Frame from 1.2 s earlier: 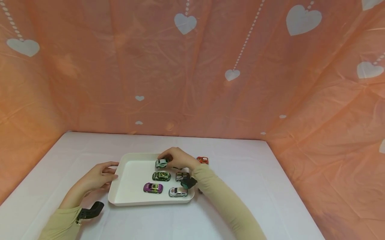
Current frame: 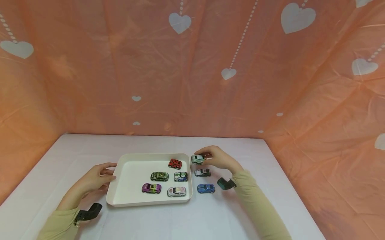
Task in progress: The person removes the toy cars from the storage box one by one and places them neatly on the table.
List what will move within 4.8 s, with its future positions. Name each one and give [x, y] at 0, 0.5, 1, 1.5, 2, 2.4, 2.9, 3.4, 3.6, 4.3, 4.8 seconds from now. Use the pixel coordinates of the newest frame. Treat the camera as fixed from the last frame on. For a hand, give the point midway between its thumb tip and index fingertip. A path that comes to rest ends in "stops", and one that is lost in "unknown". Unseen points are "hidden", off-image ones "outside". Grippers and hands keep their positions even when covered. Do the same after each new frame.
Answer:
mint green toy car: [198, 159] [212, 159] [217, 160] stops
right hand: [196, 159] [211, 159] [217, 160] [216, 160] [216, 160] [217, 155] [200, 154] [179, 162] [171, 164] [160, 170] [156, 175]

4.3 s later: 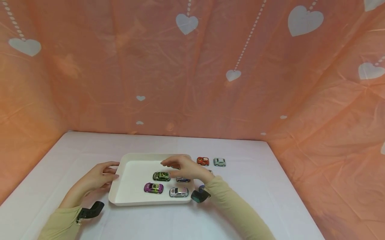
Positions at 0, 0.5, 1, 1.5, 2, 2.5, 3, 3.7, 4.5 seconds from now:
green camouflage toy car: [162, 176] [162, 176] [162, 176] [161, 176] [161, 176] [163, 174] [174, 170] [202, 169] [224, 172]
right hand: [162, 170] [158, 175] [157, 177] [158, 177] [158, 178] [161, 176] [170, 171] [197, 170] [220, 173]

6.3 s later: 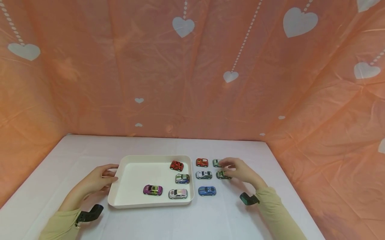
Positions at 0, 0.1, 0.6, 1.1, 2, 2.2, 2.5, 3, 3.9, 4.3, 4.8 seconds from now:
right hand: [219, 168] [218, 167] [206, 167] [185, 169] [160, 173] [156, 175] [153, 179] [151, 186] [149, 190] [151, 190] [152, 190]

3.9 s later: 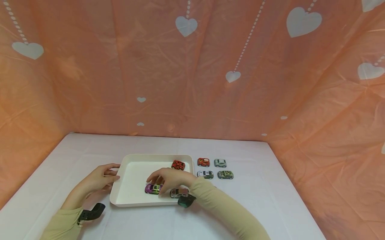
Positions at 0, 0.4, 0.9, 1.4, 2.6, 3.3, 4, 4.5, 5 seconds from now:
purple and lime toy car: [154, 189] [154, 190] [155, 190] [158, 188] [207, 174] [228, 185] [230, 188] [231, 189] [234, 188]
right hand: [151, 190] [153, 190] [154, 190] [158, 187] [204, 174] [226, 186] stops

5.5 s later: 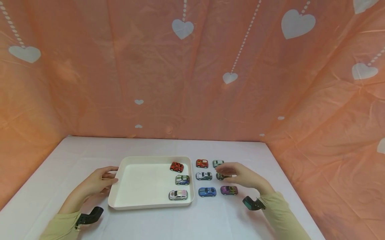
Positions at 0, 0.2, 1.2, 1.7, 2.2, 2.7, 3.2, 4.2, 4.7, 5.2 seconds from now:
red and black toy car: [177, 167] [177, 167] [177, 167] [176, 167] [171, 168] [169, 169] [169, 169] [169, 170] [171, 169] [186, 166]
right hand: [217, 176] [208, 172] [176, 164] [171, 164] [167, 165] [166, 165] [167, 168] [166, 170] [168, 170] [184, 168]

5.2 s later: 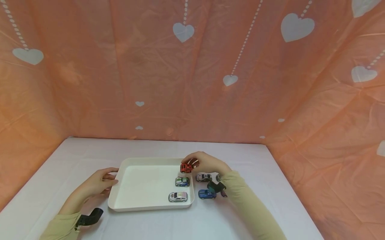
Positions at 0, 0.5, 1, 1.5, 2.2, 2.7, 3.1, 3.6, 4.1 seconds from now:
red and black toy car: [186, 168] [210, 166] [229, 166] [237, 167] [237, 167] [237, 167] [237, 168] [237, 168] hidden
right hand: [184, 169] [208, 167] [226, 167] [235, 167] [236, 167] [236, 167] [233, 162] [222, 160] [210, 160]

